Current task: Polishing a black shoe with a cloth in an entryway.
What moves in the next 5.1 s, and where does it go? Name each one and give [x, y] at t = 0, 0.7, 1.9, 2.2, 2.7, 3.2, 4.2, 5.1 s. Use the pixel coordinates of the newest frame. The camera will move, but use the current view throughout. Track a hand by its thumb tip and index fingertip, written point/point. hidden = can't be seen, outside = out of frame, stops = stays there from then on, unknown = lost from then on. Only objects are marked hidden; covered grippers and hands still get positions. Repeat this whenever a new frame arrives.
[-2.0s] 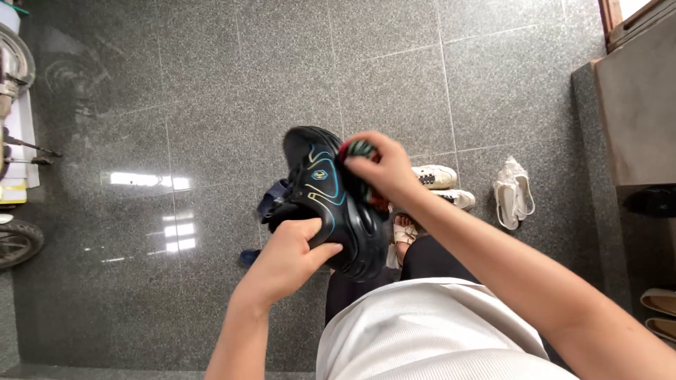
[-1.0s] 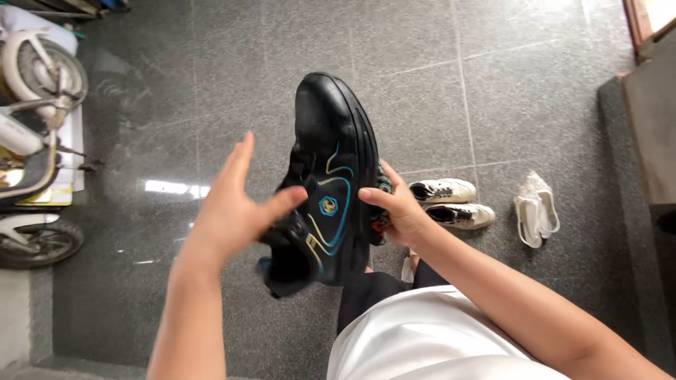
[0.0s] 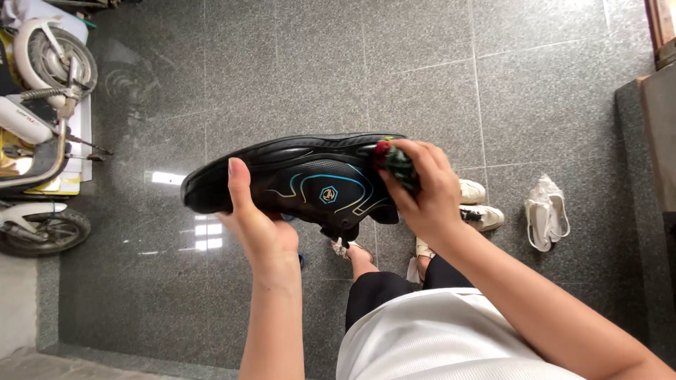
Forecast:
black sneaker with blue trim: [296, 179] [316, 202] [323, 218] [330, 264] [331, 252] [332, 232] [362, 224] [336, 212]
multicolored patterned cloth: [395, 164] [387, 183] [375, 185] [322, 209] [333, 200] [353, 182] [355, 161] [333, 166]
left hand: [234, 164]/[230, 154] [301, 172]/[243, 167] [340, 200]/[273, 175] [347, 205]/[291, 176] [344, 207]/[291, 180] [347, 216]/[297, 181] [350, 246]/[324, 149] [356, 233]/[288, 179]
right hand: [385, 172]/[393, 142] [381, 197]/[385, 167] [364, 193]/[358, 165] [320, 215]/[312, 185] [329, 209]/[326, 178] [356, 191]/[354, 157] [358, 195]/[338, 149] [329, 181]/[322, 157]

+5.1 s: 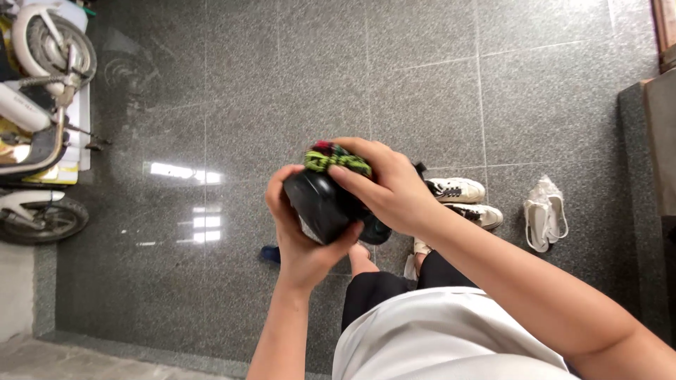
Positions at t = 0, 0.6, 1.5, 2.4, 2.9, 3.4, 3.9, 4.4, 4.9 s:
black sneaker with blue trim: [340, 207] [339, 211] [375, 153] [331, 207] [370, 175] [353, 157] [351, 165] [331, 163] [355, 157]
multicolored patterned cloth: [338, 160] [327, 169] [319, 200] [411, 180] [384, 159] [381, 171] [384, 186] [348, 242] [366, 214]
left hand: [360, 229]/[293, 172] [353, 232]/[266, 164] [356, 224]/[288, 178] [339, 250]/[271, 200] [367, 241]/[327, 198] [357, 207]/[359, 184] [354, 207]/[354, 189] [335, 197]/[344, 185] [344, 210]/[355, 191]
right hand: [334, 175]/[327, 151] [322, 180]/[319, 146] [324, 220]/[309, 191] [403, 159]/[385, 159] [372, 154]/[362, 138] [380, 177]/[373, 152] [382, 192]/[372, 177] [352, 255]/[337, 237] [366, 222]/[356, 205]

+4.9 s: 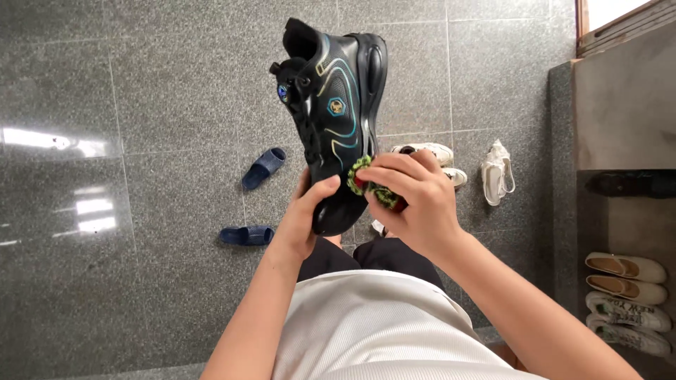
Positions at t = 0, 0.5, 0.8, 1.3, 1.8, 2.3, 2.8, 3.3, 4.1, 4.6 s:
black sneaker with blue trim: [336, 121] [352, 142] [343, 170] [380, 150] [389, 141] [384, 129] [387, 124] [398, 128] [398, 119] [400, 147]
multicolored patterned cloth: [373, 184] [403, 126] [431, 142] [472, 111] [481, 103] [443, 133] [434, 151] [457, 109] [404, 135] [458, 96]
left hand: [331, 182]/[329, 161] [329, 201]/[340, 178] [310, 227]/[320, 197] [347, 219]/[347, 172] [354, 205]/[358, 168] [349, 194]/[357, 164] [357, 183]/[363, 161] [365, 188]/[370, 160] [374, 199]/[368, 159] [382, 213]/[371, 160]
right hand: [371, 192]/[363, 173] [398, 129]/[395, 114] [427, 148]/[421, 127] [460, 116]/[465, 93] [463, 117]/[465, 100] [439, 141]/[440, 124] [425, 163]/[424, 142] [451, 108]/[457, 90] [399, 158]/[394, 136] [440, 110]/[449, 87]

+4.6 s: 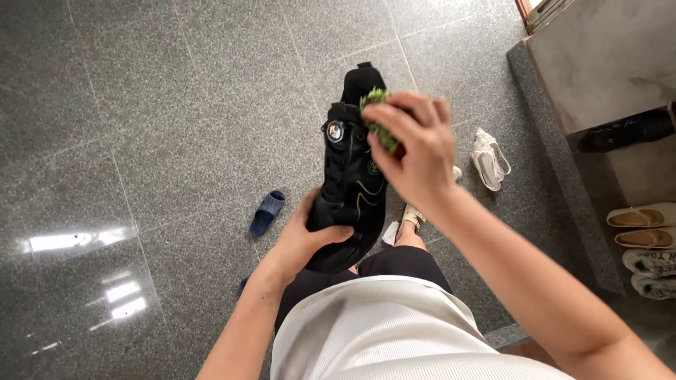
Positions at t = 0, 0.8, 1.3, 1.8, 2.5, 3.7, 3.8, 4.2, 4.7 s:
black sneaker with blue trim: [352, 171] [341, 153] [355, 163] [365, 163] [348, 164] [347, 153] [354, 147] [344, 152] [322, 156]
multicolored patterned cloth: [380, 118] [372, 173] [427, 100] [439, 89] [442, 145] [400, 169] [406, 160] [372, 199] [343, 171]
left hand: [348, 234]/[333, 189] [334, 218]/[320, 184] [347, 241]/[314, 171] [348, 246]/[317, 170] [314, 228]/[283, 160] [343, 176]/[343, 160] [344, 178]/[345, 157] [336, 192]/[340, 162] [371, 206]/[357, 169]
right hand: [370, 133]/[369, 114] [365, 189]/[365, 166] [424, 87]/[427, 67] [434, 73]/[436, 56] [400, 189]/[430, 121] [394, 174]/[407, 145] [400, 160]/[415, 138] [370, 205]/[369, 181] [338, 179]/[337, 151]

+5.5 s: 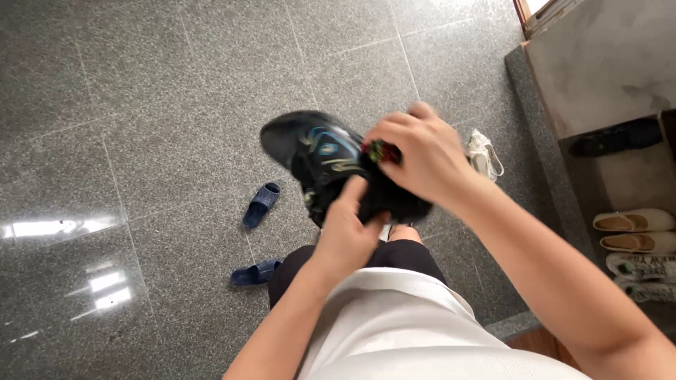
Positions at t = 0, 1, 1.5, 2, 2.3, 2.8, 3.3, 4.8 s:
black sneaker with blue trim: [340, 164] [324, 149] [319, 156] [317, 157] [317, 149] [320, 150] [303, 169] [315, 177]
multicolored patterned cloth: [382, 153] [386, 152] [367, 131] [363, 149] [370, 166] [362, 141] [379, 159] [351, 168]
left hand: [383, 209]/[373, 178] [353, 207]/[343, 194] [331, 198]/[320, 184] [320, 174]/[304, 152] [304, 161]/[289, 139] [311, 151]/[317, 139] [297, 154]/[296, 162] [351, 199]/[298, 144]
right hand: [386, 161]/[371, 141] [380, 159]/[372, 139] [351, 135]/[345, 119] [367, 168]/[359, 139] [372, 189]/[365, 167] [363, 163]/[362, 138] [375, 169]/[375, 137] [344, 165]/[336, 142]

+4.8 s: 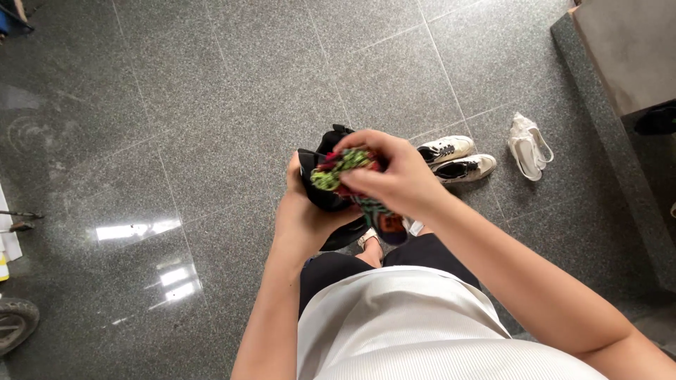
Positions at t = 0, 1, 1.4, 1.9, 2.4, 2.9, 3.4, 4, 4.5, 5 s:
black sneaker with blue trim: [327, 190] [333, 162] [319, 138] [326, 134] [313, 137] [312, 151] [292, 142] [257, 143] [255, 150] [257, 140]
multicolored patterned cloth: [356, 182] [393, 128] [333, 177] [312, 230] [337, 189] [398, 110] [402, 65] [290, 75] [283, 22] [263, 27]
left hand: [362, 210]/[311, 158] [336, 198]/[298, 157] [305, 186]/[270, 160] [299, 167]/[275, 153] [271, 166]/[265, 155] [266, 183]/[260, 168] [246, 195]/[221, 164] [246, 205]/[197, 185] [267, 229]/[206, 217] [262, 215]/[206, 192]
right hand: [348, 179]/[340, 157] [394, 144]/[388, 109] [348, 200]/[332, 173] [325, 251]/[307, 229] [346, 212]/[335, 187] [400, 131]/[398, 101] [405, 82]/[403, 42] [309, 88]/[281, 59] [288, 37]/[268, 8] [274, 46]/[244, 14]

